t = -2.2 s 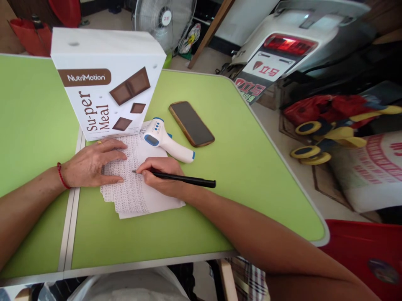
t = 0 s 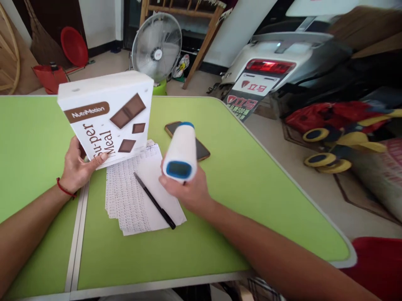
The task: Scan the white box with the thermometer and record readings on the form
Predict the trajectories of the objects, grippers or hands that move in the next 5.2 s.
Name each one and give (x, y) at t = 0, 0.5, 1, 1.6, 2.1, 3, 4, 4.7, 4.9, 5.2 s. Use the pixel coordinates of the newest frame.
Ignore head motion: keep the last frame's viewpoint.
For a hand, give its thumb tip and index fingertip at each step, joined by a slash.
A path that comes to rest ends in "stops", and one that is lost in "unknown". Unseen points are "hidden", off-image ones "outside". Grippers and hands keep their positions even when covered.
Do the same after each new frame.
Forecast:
white NutriMotion box: (108, 121) (126, 134) (126, 133) (126, 132) (124, 132) (125, 134) (109, 122) stops
white and blue infrared thermometer: (182, 155) (154, 177) (154, 176) (154, 175) (153, 175) (152, 177) (159, 155) (165, 161) stops
black pen: (155, 201) (155, 201) (155, 201) (155, 201) (155, 201) (155, 201) (155, 201) (155, 177) (166, 186) (176, 183)
left hand: (109, 156)/(96, 137) (117, 162)/(109, 146) (118, 163)/(113, 146) (118, 163)/(112, 148) (118, 162)/(111, 148) (118, 163)/(109, 148) (106, 153)/(81, 122) (128, 199)/(130, 176) (129, 199)/(129, 177) (128, 190)/(123, 177)
right hand: (156, 177)/(162, 161) (142, 195)/(142, 190) (143, 192)/(145, 191) (142, 192)/(145, 190) (142, 192)/(144, 189) (141, 195)/(142, 190) (159, 163)/(161, 151) (154, 173)/(144, 162) (146, 179)/(149, 170) (150, 173)/(143, 172)

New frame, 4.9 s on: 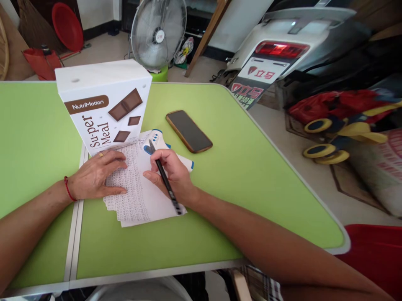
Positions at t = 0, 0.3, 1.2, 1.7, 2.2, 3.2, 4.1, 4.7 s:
black pen: (165, 178) (176, 176) (169, 185) (170, 182) (169, 184) (171, 184) (174, 185) (174, 183)
left hand: (127, 191)/(127, 169) (127, 183)/(121, 170) (122, 174)/(116, 169) stops
right hand: (145, 171)/(148, 162) (149, 165)/(141, 164) (144, 181)/(136, 181) (146, 180)/(138, 180) (145, 177)/(138, 177) (146, 180)/(138, 181) (147, 181)/(141, 183) (149, 179)/(142, 180)

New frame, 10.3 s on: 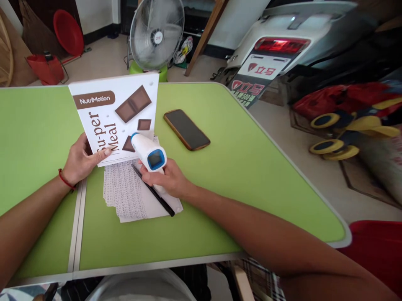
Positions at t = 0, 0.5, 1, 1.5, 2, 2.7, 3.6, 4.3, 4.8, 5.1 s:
white NutriMotion box: (117, 119) (117, 118) (113, 114) (111, 115) (109, 116) (110, 118) (111, 119) (112, 118) (110, 116) (111, 121)
left hand: (113, 150)/(106, 141) (116, 153)/(108, 141) (113, 151)/(106, 140) (112, 149)/(104, 140) (110, 151)/(102, 140) (108, 153)/(101, 141) (108, 154)/(101, 143) (110, 154)/(103, 142) (111, 153)/(102, 139) (110, 155)/(98, 139)

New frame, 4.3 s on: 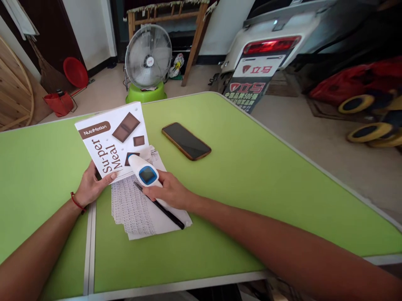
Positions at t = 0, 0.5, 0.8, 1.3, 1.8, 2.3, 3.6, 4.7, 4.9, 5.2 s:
white NutriMotion box: (115, 142) (113, 141) (114, 145) (94, 133) (104, 135) (109, 136) stops
white and blue infrared thermometer: (144, 172) (144, 171) (144, 174) (156, 162) (174, 169) stops
black pen: (159, 206) (159, 206) (159, 206) (159, 206) (152, 194) (152, 190) (168, 197) (172, 195) stops
left hand: (116, 174)/(110, 163) (116, 173)/(108, 160) (116, 175)/(105, 161) (108, 166)/(92, 149) (109, 165)/(92, 146) (126, 187)/(123, 176) (135, 200)/(132, 184) stops
right hand: (141, 191)/(146, 189) (141, 191)/(145, 188) (142, 193)/(144, 188) (158, 173)/(159, 166) (150, 194)/(148, 186) (146, 192)/(144, 180) (148, 194)/(143, 197) (149, 194)/(147, 196) stops

